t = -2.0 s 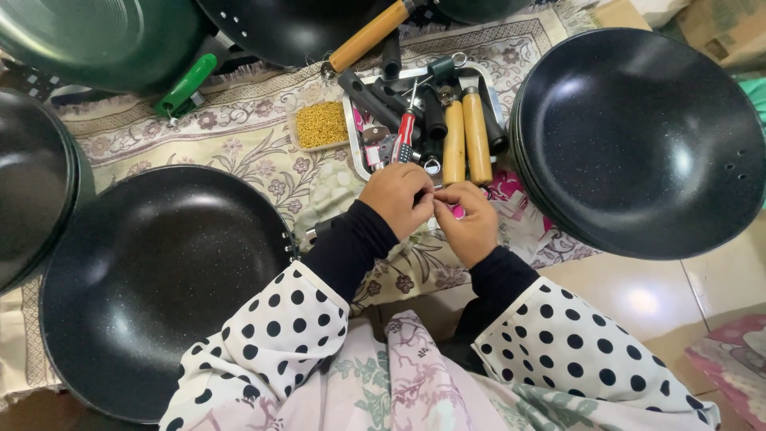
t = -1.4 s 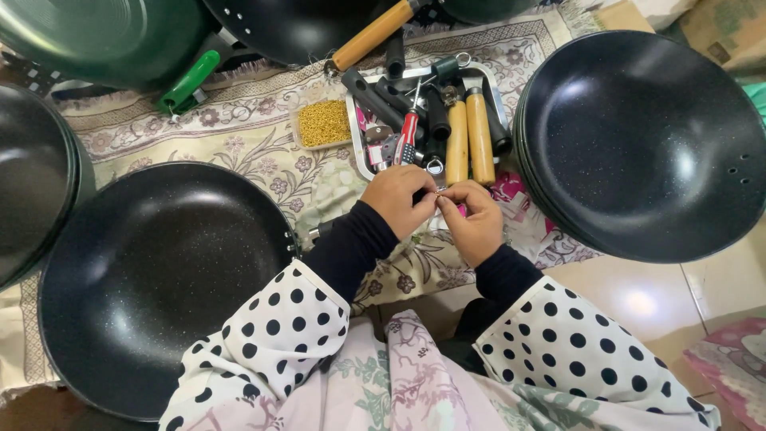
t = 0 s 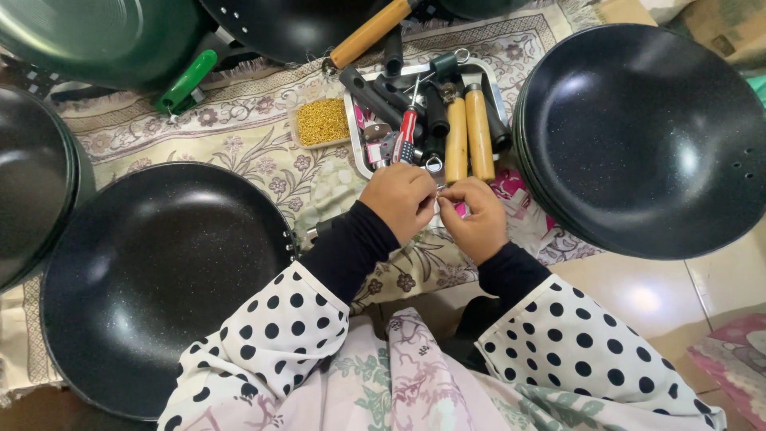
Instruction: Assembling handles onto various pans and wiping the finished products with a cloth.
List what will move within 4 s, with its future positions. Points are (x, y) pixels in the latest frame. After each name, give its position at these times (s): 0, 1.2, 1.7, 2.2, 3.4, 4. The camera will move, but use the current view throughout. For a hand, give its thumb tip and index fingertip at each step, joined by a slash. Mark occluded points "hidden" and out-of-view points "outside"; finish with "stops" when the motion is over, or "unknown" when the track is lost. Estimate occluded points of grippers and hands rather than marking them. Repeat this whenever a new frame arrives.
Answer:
right hand: (439, 197)/(441, 196) (440, 199)/(442, 198) (440, 198)/(443, 197) (439, 199)/(443, 198) (446, 203)/(447, 210) (451, 207)/(449, 213)

